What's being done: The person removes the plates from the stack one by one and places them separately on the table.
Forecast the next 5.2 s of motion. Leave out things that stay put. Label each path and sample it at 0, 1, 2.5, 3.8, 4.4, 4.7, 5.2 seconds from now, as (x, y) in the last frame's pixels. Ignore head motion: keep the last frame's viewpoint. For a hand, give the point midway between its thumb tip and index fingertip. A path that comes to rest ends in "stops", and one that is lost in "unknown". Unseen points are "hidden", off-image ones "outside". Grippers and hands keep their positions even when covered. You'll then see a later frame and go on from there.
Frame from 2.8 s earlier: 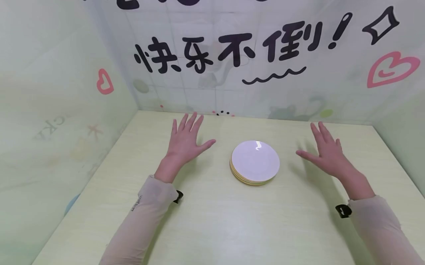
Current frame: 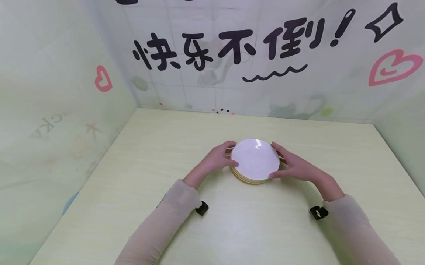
white plate: (255, 159) (254, 160) (251, 157) (244, 145) (238, 130) (235, 125) (231, 118)
left hand: (232, 153) (229, 154) (226, 148) (219, 139) (211, 127) (209, 123) (205, 118)

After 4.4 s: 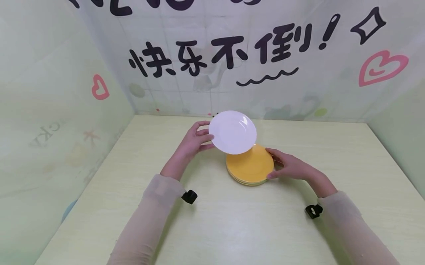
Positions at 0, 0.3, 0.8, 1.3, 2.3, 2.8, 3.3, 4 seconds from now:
white plate: (232, 132) (230, 128) (225, 121) (221, 120) (218, 128) (217, 131) stops
left hand: (206, 130) (204, 126) (201, 122) (197, 123) (196, 130) (195, 132) stops

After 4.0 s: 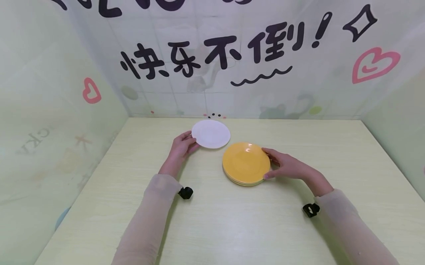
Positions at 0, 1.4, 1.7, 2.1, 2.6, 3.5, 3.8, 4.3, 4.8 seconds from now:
left hand: (188, 135) (181, 137) (182, 137) (185, 140) (192, 143) (206, 148) (209, 149) (213, 151) (217, 154)

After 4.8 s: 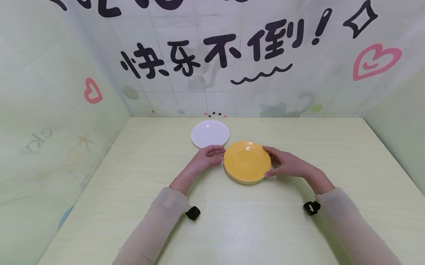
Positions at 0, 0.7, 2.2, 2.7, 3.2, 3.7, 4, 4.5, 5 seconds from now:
yellow plate: (247, 161) (247, 161) (246, 161) (241, 160) (236, 155) (230, 152) (227, 149) (222, 145) (214, 140)
left hand: (218, 152) (221, 154) (220, 154) (216, 151) (210, 148) (205, 145) (201, 144) (195, 140) (188, 137)

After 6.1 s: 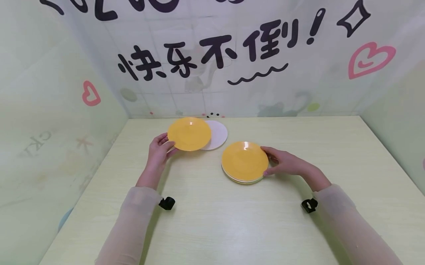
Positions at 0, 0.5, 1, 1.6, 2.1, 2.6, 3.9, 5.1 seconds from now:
yellow plate: (189, 134) (184, 134) (178, 133) (172, 134) (169, 135) stops
left hand: (165, 138) (161, 139) (156, 139) (151, 141) (149, 142) (149, 143) (143, 146) (154, 140)

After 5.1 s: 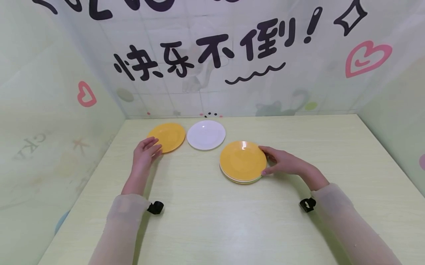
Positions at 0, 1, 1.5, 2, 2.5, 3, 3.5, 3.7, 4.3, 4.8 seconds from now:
left hand: (151, 141) (173, 142) (185, 144) (197, 148) (208, 151) (215, 154) (217, 157) (217, 157) (215, 157) (210, 151)

